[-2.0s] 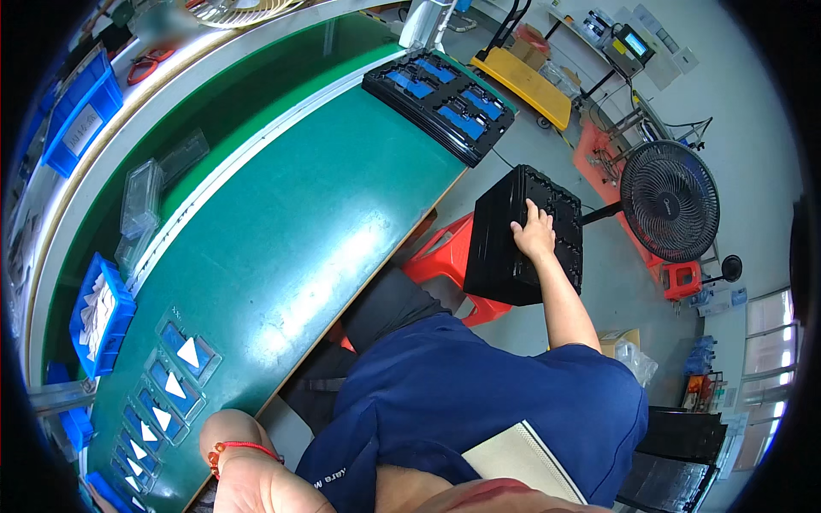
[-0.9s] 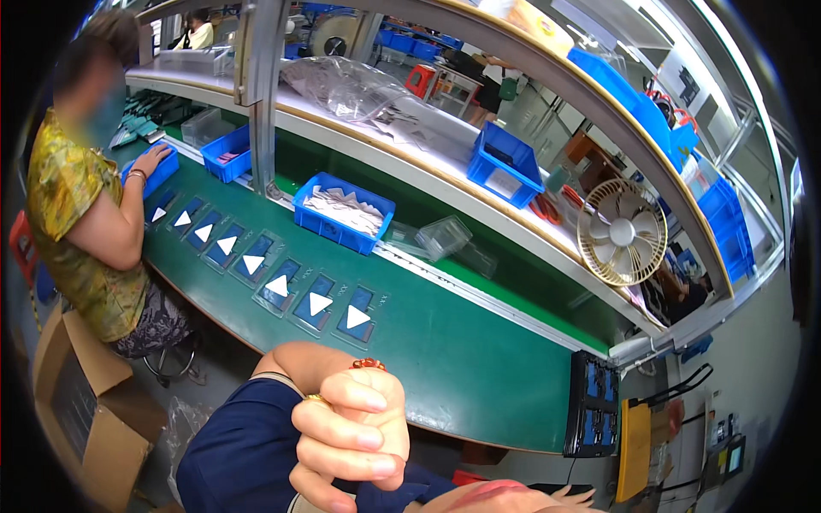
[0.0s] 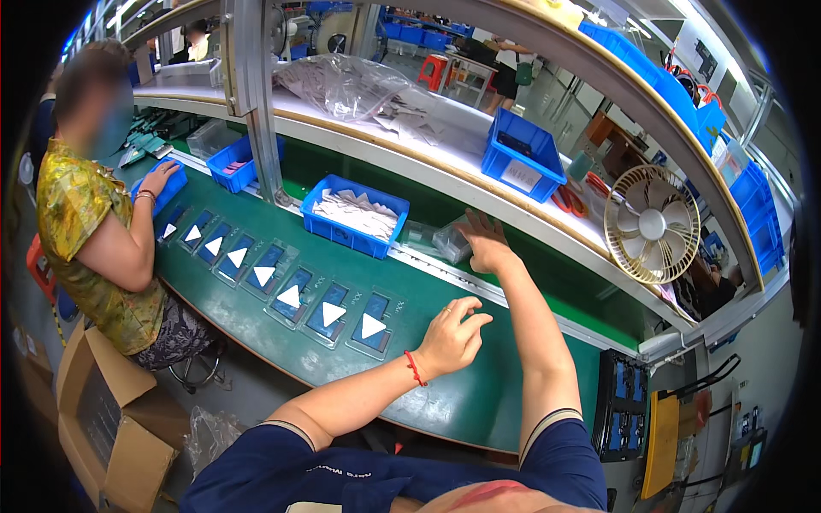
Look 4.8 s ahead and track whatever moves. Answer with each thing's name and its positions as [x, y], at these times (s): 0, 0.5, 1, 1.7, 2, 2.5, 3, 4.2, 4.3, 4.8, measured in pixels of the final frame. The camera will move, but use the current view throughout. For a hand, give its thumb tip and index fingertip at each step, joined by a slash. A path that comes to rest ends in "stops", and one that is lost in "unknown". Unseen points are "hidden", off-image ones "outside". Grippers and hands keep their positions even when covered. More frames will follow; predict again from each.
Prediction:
stack of clear plastic trays: [453, 241] [496, 271] [509, 288] stops
clear plastic blister tray: hidden hidden hidden hidden hidden [544, 336] [577, 389] stops
clear plastic blister tray: hidden hidden [488, 316] [510, 331] [495, 332] hidden hidden [480, 325] [482, 332] [479, 335]
clear plastic lid: hidden hidden hidden [479, 333] [473, 324] [473, 324] [471, 319] [467, 303] stops
left hand: [474, 329]/[485, 318] [473, 328]/[479, 326] [480, 314]/[477, 314] [471, 320]/[463, 326] [489, 334]/[488, 336] [482, 331]/[481, 335] [456, 305]/[454, 294] [474, 325]/[474, 329] [475, 330]/[476, 335] [475, 328]/[475, 339]
right hand: [481, 257]/[460, 223] [496, 293]/[513, 257] [481, 329]/[505, 307] [510, 333]/[509, 343] [495, 339]/[498, 349] [536, 349]/[536, 359] [455, 334]/[473, 332] [475, 338]/[477, 349] stops

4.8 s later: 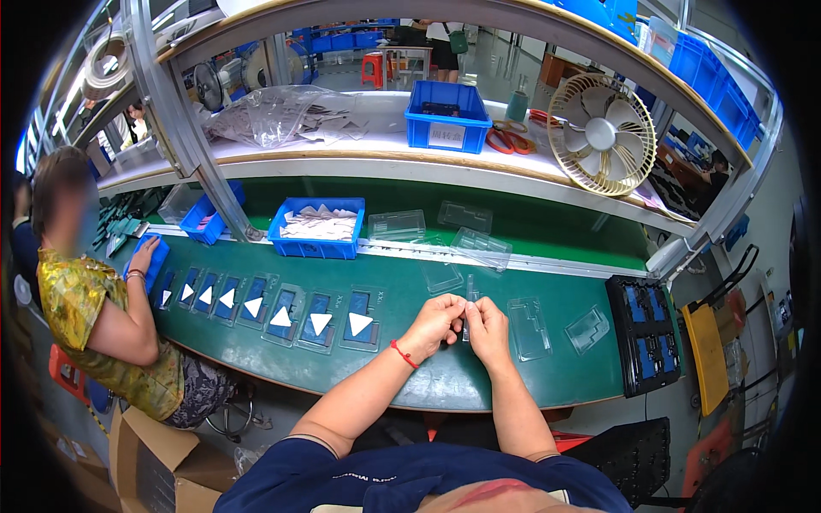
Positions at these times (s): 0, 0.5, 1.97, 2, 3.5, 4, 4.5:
left hand: [463, 299]/[467, 310] [465, 305]/[465, 315] [472, 307]/[474, 313] [475, 307]/[477, 313] [478, 299]/[489, 298] [468, 304]/[474, 302] [466, 317]/[466, 319]
right hand: [469, 304]/[472, 317] [470, 304]/[473, 316] [477, 306]/[478, 316] [481, 306]/[481, 316] [487, 304]/[482, 314] [474, 305]/[475, 314] [469, 307]/[472, 313]

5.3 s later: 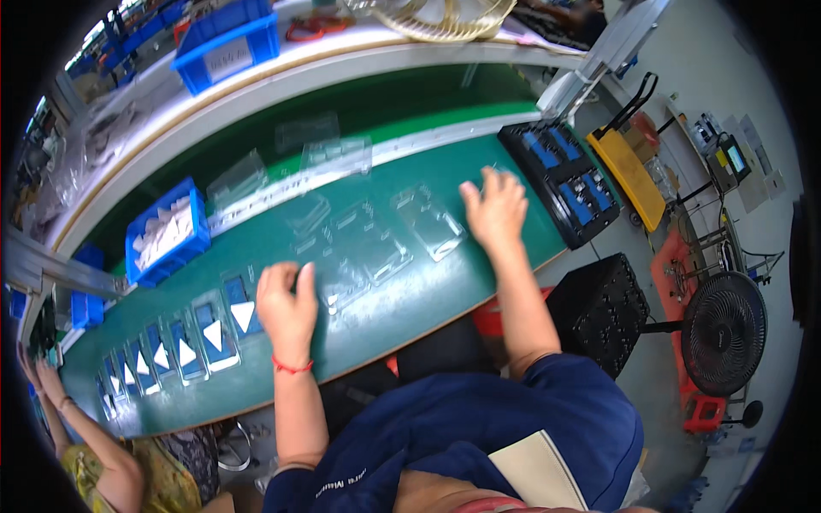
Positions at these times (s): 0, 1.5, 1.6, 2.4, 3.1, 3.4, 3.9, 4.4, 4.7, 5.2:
clear plastic blister tray: [500, 190] [446, 213] stops
blue phone screen: hidden hidden hidden hidden hidden hidden hidden [336, 295] [320, 258] [300, 275]
blue phone screen: hidden hidden hidden hidden hidden hidden hidden hidden [320, 331] [345, 269]
blue phone screen: hidden hidden hidden hidden hidden hidden hidden hidden [283, 328] [307, 301]
left hand: [316, 272]/[302, 267] [309, 268]/[305, 265] [311, 267]/[308, 264] [296, 267]/[296, 267] [308, 257]/[306, 259] [307, 255]/[305, 257] [342, 256]/[335, 246] [355, 299]/[351, 266] [308, 334]/[288, 299] [333, 305]/[309, 276]
right hand: [467, 190]/[487, 174] [587, 179]/[600, 179] [585, 180]/[598, 178] [557, 138]/[575, 142] [538, 127]/[556, 127] [525, 131]/[541, 131] [519, 124]/[525, 119] [336, 274]/[324, 260] [310, 248]/[305, 223] [336, 259]/[322, 228]

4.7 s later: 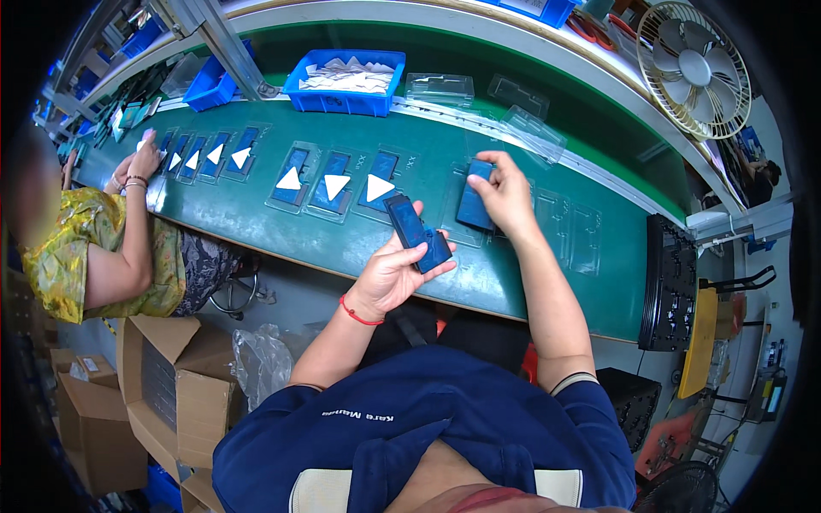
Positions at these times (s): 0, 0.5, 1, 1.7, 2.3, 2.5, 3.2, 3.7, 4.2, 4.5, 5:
clear plastic blister tray: [585, 240] [585, 240] [585, 240] [585, 240] [585, 240] [582, 246] [572, 248] [572, 248] [572, 248] [569, 250] [558, 234]
clear plastic blister tray: [552, 224] [552, 224] [552, 224] [552, 224] [552, 224] [552, 224] [552, 224] [552, 224] [552, 224] [552, 224] [524, 223]
clear plastic blister tray: [512, 212] [512, 212] [512, 212] [512, 212] [512, 212] [512, 212] [512, 212] [512, 212] [512, 212] [501, 227] [478, 206]
clear plastic blister tray: [459, 205] [459, 205] [459, 205] [459, 205] [459, 205] [459, 205] [459, 205] [459, 205] [459, 205] [455, 209] [436, 181]
blue phone screen: [477, 195] [464, 193] [464, 193] [464, 193] [464, 193] [464, 193] [464, 193] [464, 193] [464, 193] [453, 208] [430, 184]
blue phone screen: [434, 250] [491, 218] [497, 219] [504, 219] [504, 219] [504, 219] [504, 219] [504, 219] [504, 219] [499, 223] [474, 203]
blue phone screen: hidden [461, 236] [488, 221] [539, 240] [542, 238] [542, 238] [542, 238] [542, 238] [542, 238] [542, 238] [518, 224]
blue phone screen: [407, 223] [444, 218] [462, 212] [513, 186] [587, 256] [576, 253] [573, 244] [573, 244] [573, 244] [570, 248] [560, 230]
left hand: [424, 243]/[423, 206] [462, 238]/[455, 202] [482, 231]/[480, 201] [521, 211]/[518, 176] [498, 193]/[509, 175] [452, 94]/[460, 77] outside outside [495, 13]/outside [508, 258]/[508, 214] [478, 242]/[481, 199]
right hand: [468, 182]/[477, 161] [489, 206]/[496, 174] [494, 214]/[503, 192] [535, 230]/[550, 213] [589, 267]/[600, 250] [573, 265]/[588, 247] [565, 258]/[584, 239] [567, 256]/[584, 239] [565, 254]/[584, 235] [541, 272]/[568, 234] [518, 262]/[551, 216]

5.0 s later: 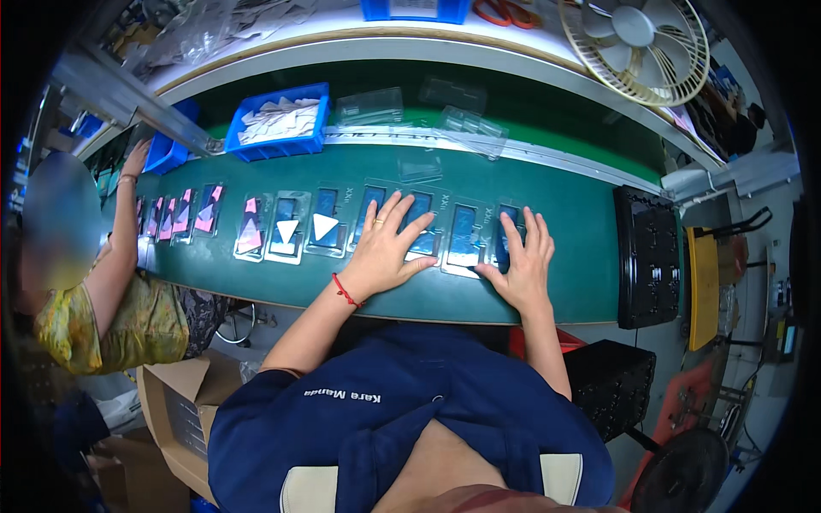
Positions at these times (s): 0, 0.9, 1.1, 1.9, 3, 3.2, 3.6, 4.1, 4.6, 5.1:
clear plastic blister tray: [508, 239] [504, 234] [504, 234] [504, 234] [504, 234] [504, 234] [504, 234] [504, 234] [488, 232] [474, 230]
clear plastic blister tray: [466, 239] [459, 235] [459, 235] [459, 235] [459, 235] [459, 235] [459, 235] [459, 235] [459, 235] [431, 234]
blue phone screen: [464, 236] [457, 233] [457, 233] [457, 233] [457, 233] [457, 233] [457, 233] [457, 233] [457, 233] [429, 233]
blue phone screen: [508, 236] [501, 232] [501, 232] [501, 232] [501, 232] [501, 232] [501, 232] [501, 232] [485, 230] [471, 228]
white paper triangle: hidden hidden hidden hidden [392, 217] [414, 223] [455, 231] [457, 232] [457, 232] [429, 230]
white paper triangle: hidden hidden hidden [349, 156] [372, 197] [392, 202] [401, 203] [360, 223] stops
white paper triangle: hidden hidden hidden hidden hidden hidden [419, 222] [390, 233] stops
white paper triangle: hidden hidden hidden hidden hidden hidden hidden [505, 229] [488, 232] [471, 235]
clear tray with screen and white triangle: [326, 222] [326, 222] [326, 222] [326, 222] [326, 222] [326, 222] [326, 222] [326, 222] [324, 221] [303, 219]
clear tray with screen and white triangle: [287, 227] [287, 227] [287, 227] [287, 227] [287, 227] [287, 227] [287, 227] [287, 227] [275, 233] [251, 224]
left hand: [429, 259]/[426, 216] [287, 122]/[288, 118] [283, 118]/[282, 115] [346, 157]/[345, 142] [385, 206]/[387, 198] [403, 212]/[405, 202] [414, 217]/[418, 205] [326, 150]/[328, 141] [321, 222]/[283, 203] [270, 213]/[235, 205]
right hand: [474, 270]/[501, 219] [462, 278]/[479, 228] [462, 277]/[478, 227] [427, 214]/[444, 182] [410, 231]/[419, 224] [416, 223]/[425, 220] [449, 245]/[460, 237] [508, 241]/[514, 234] unknown

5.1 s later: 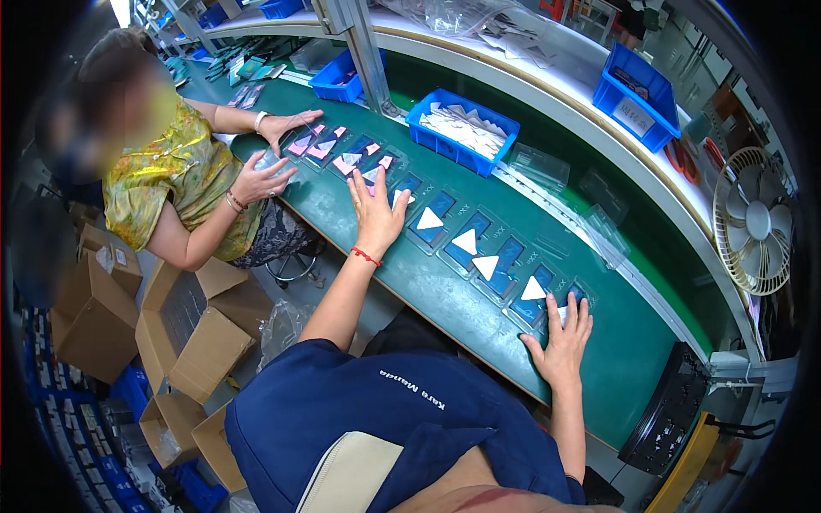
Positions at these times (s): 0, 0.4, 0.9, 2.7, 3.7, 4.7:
black plastic compartment tray: [667, 409] [667, 409] [667, 409] outside hidden hidden
clear plastic blister tray: [568, 312] [544, 295] [498, 248] stops
clear plastic blister tray: [534, 295] [508, 278] [463, 231] [457, 234] stops
clear plastic blister tray: [503, 268] [479, 251] [427, 206] stops
clear plastic blister tray: [467, 241] [447, 226] [394, 185] stops
blue phone screen: [467, 240] [447, 224] [394, 185] stops
blue phone screen: [503, 267] [479, 250] [427, 205] stops
blue phone screen: [534, 294] [508, 278] [465, 230] [457, 233] stops
blue phone screen: [570, 309] [545, 292] [499, 246] [495, 252] stops
white paper triangle: [532, 291] [507, 274] [461, 230] stops
white paper triangle: [466, 241] [442, 226] [391, 186] stops
white paper triangle: [486, 265] [461, 250] [407, 207] stops
white paper triangle: [562, 314] [538, 299] [488, 251] stops
clear tray with screen and white triangle: [432, 218] [410, 203] [362, 171] stops
clear tray with screen and white triangle: [403, 195] [377, 173] stops
left hand: [407, 195]/[380, 168] [431, 225]/[407, 192] [467, 250]/[461, 216] [551, 334]/[555, 330] [565, 331]/[567, 325] unknown
right hand: [523, 337]/[552, 296] [498, 322]/[526, 282] [455, 272]/[481, 234] [582, 486]/[581, 499] [618, 92]/[636, 91] [616, 85]/[632, 94]

